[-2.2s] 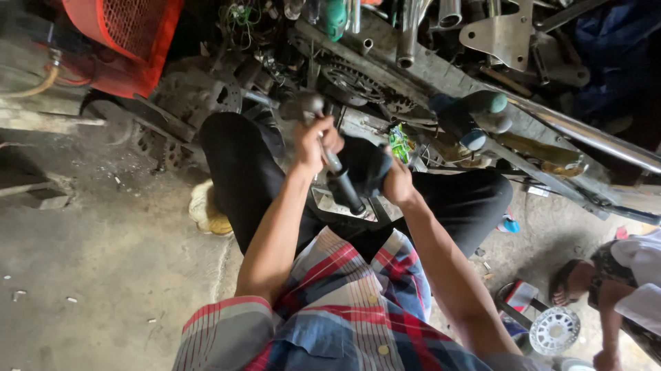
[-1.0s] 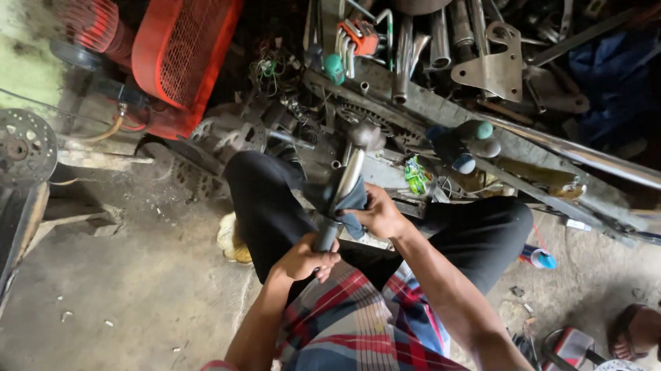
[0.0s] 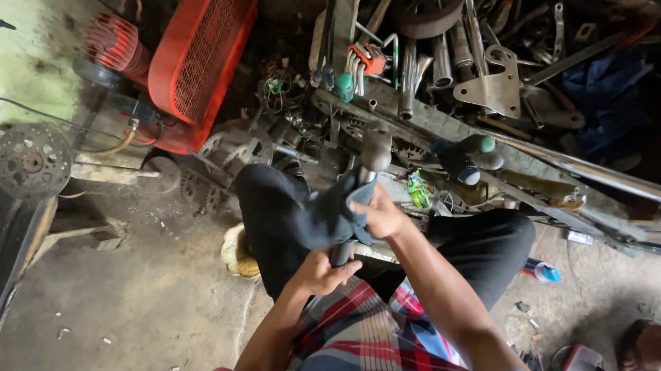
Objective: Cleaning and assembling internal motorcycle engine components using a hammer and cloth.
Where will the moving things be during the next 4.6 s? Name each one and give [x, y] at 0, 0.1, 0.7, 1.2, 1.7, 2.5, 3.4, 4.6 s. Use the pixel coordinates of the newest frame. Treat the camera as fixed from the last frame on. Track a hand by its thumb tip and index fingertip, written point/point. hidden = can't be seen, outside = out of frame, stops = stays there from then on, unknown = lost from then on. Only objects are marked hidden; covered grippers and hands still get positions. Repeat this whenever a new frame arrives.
ball-peen hammer: [359, 188] [360, 187] [375, 176] [362, 187] [366, 160] [352, 160] [355, 174] [373, 183]
dark blue-grey cloth: [333, 214] [338, 214] [347, 181] [339, 203] [347, 170] [331, 181] [335, 173] [412, 184]
left hand: [357, 265]/[351, 260] [360, 264]/[353, 260] [363, 235]/[349, 214] [346, 259]/[347, 264] [355, 217]/[344, 209] [361, 239]/[356, 233] [354, 214]/[355, 195] [351, 199]/[343, 196]
right hand: [349, 206]/[346, 194] [351, 190]/[351, 182] [370, 151]/[362, 158] [362, 176]/[357, 163] [334, 159]/[342, 154] [319, 170]/[328, 166] [340, 198]/[360, 188] [427, 196]/[425, 189]

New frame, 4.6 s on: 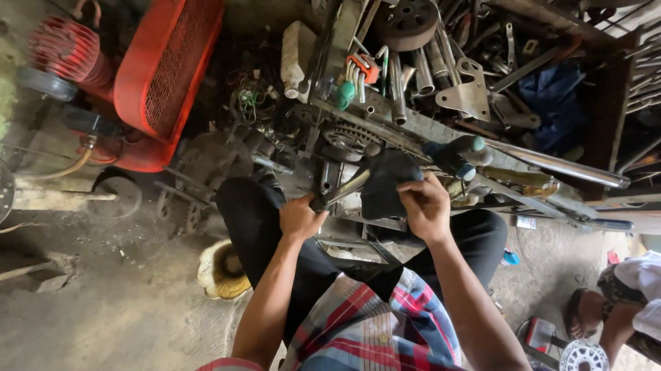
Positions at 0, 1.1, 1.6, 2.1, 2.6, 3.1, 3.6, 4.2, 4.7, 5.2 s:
ball-peen hammer: [348, 187] [356, 192] [353, 193] [348, 182] [341, 183] [343, 179] [317, 180] [355, 217] [359, 202] [325, 183]
dark blue-grey cloth: [388, 183] [389, 184] [380, 198] [377, 187] [376, 175] [376, 182] [400, 187] [386, 179] [404, 166] [409, 174]
left hand: [328, 204]/[319, 201] [335, 211]/[327, 200] [337, 209]/[329, 206] [337, 206]/[328, 202] [337, 207]/[326, 204] [347, 216]/[344, 217] [337, 216]/[330, 214] [345, 255]/[336, 256] [352, 220]/[338, 219] [334, 210]/[329, 210]
right hand: [403, 194]/[400, 188] [393, 191]/[404, 184] [383, 196]/[380, 186] [418, 167]/[399, 156] [404, 160]/[394, 155] [411, 156]/[389, 155] [416, 193]/[413, 177] [381, 192]/[374, 189] [406, 160]/[401, 164] [446, 188]/[433, 172]

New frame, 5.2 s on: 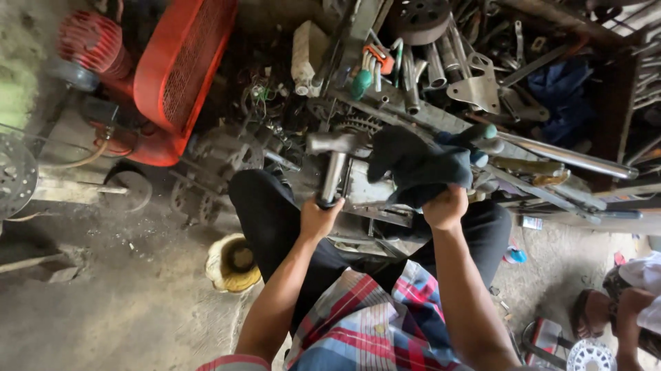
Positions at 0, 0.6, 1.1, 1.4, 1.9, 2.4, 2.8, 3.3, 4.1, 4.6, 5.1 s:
ball-peen hammer: [334, 173] [348, 180] [360, 198] [362, 202] [361, 200] [369, 214] [365, 210] [358, 199] [351, 194] [360, 211] [352, 203]
dark blue-grey cloth: [418, 165] [410, 178] [385, 191] [391, 190] [390, 188] [417, 221] [403, 209] [389, 180] [386, 186] [409, 215] [388, 193]
left hand: [343, 200]/[337, 201] [352, 206]/[344, 209] [353, 212]/[345, 209] [351, 214]/[346, 208] [349, 211]/[343, 208] [351, 227]/[347, 210] [348, 216]/[343, 212] [356, 216]/[344, 218] [341, 207]/[332, 202] [327, 204]/[328, 199] [349, 209]/[341, 209]
right hand: [455, 179]/[442, 163] [406, 199]/[404, 183] [391, 164]/[390, 169] [395, 168]/[397, 179] [393, 166]/[385, 168] [405, 195]/[393, 191] [408, 176]/[402, 176] [412, 162]/[408, 182] [404, 157]/[394, 154] [401, 201]/[395, 188] [412, 178]/[406, 170]

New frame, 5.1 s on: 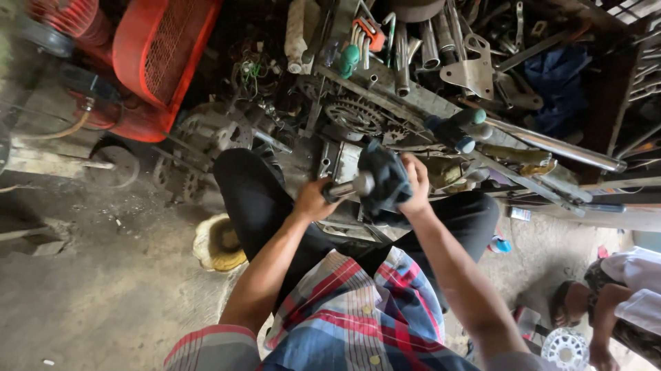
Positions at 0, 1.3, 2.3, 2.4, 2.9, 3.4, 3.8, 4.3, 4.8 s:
ball-peen hammer: [348, 188] [329, 160] [339, 173] [342, 175] [358, 179] [346, 171] [354, 174] [364, 184] [365, 185]
dark blue-grey cloth: [385, 179] [387, 153] [374, 144] [378, 142] [376, 163] [389, 163] [385, 157] [414, 182] [407, 200]
left hand: [345, 194]/[336, 194] [346, 195]/[338, 197] [350, 214]/[340, 214] [350, 219]/[343, 215] [349, 201]/[341, 194] [348, 191]/[341, 188] [344, 189]/[333, 188] [337, 189]/[331, 187] [345, 190]/[338, 186]
right hand: [410, 165]/[405, 157] [404, 181]/[407, 134] [388, 154]/[379, 150] [394, 145]/[385, 137] [403, 157]/[384, 151] [397, 186]/[390, 164] [398, 156]/[389, 151] [415, 185]/[427, 183] [423, 188]/[421, 182]

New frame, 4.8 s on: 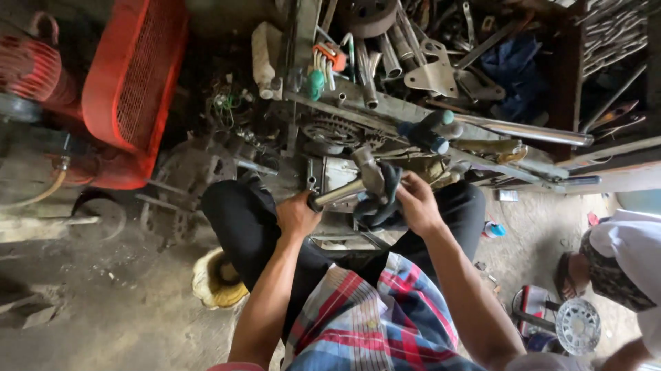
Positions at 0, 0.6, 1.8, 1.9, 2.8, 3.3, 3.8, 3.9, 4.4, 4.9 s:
ball-peen hammer: [341, 192] [349, 207] [350, 207] [349, 210] [338, 195] [343, 209] [341, 205] [340, 201] [337, 189] [344, 197]
dark blue-grey cloth: [382, 198] [368, 182] [383, 164] [391, 168] [368, 183] [385, 224] [381, 217] [377, 209] [373, 185] [382, 207]
left hand: [322, 200]/[315, 197] [332, 207]/[319, 214] [345, 244]/[332, 236] [346, 246]/[345, 230] [329, 211]/[320, 209] [326, 216]/[325, 209] [329, 214]/[324, 207] [329, 212]/[322, 206] [330, 207]/[321, 201] [333, 207]/[326, 198]
right hand: [395, 184]/[392, 178] [384, 174]/[372, 169] [407, 190]/[387, 153] [408, 199]/[395, 159] [370, 166]/[375, 171] [395, 207]/[367, 206] [369, 218]/[376, 204] [363, 210]/[365, 202] [381, 192]/[389, 187] [384, 214]/[370, 205]

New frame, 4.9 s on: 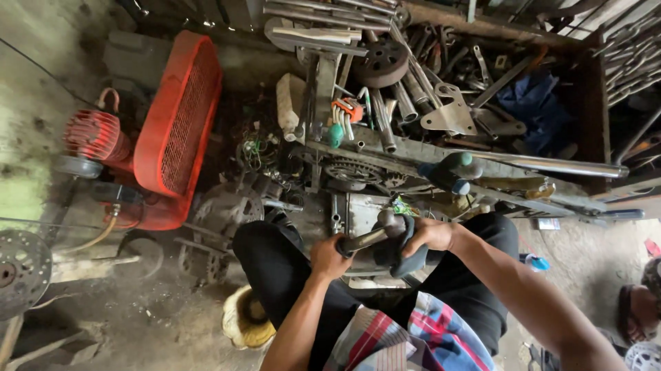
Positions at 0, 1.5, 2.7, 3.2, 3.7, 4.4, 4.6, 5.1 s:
ball-peen hammer: [367, 239] [344, 227] [343, 225] [339, 226] [358, 239] [354, 230] [355, 236] [348, 226]
dark blue-grey cloth: [405, 247] [372, 199] [370, 247] [404, 228] [391, 234] [395, 251] [390, 246] [390, 241]
left hand: [357, 249]/[349, 241] [353, 256]/[343, 254] [352, 259]/[346, 253] [344, 251]/[332, 246] [346, 258]/[337, 249] [338, 257]/[329, 244] [341, 259]/[332, 246] [334, 257]/[324, 245]
right hand: [408, 255]/[393, 246] [376, 222]/[374, 211] [391, 222]/[366, 224] [410, 233]/[406, 234] [404, 212]/[395, 228] [415, 222]/[394, 225] [411, 216]/[386, 219] [413, 220]/[390, 221]

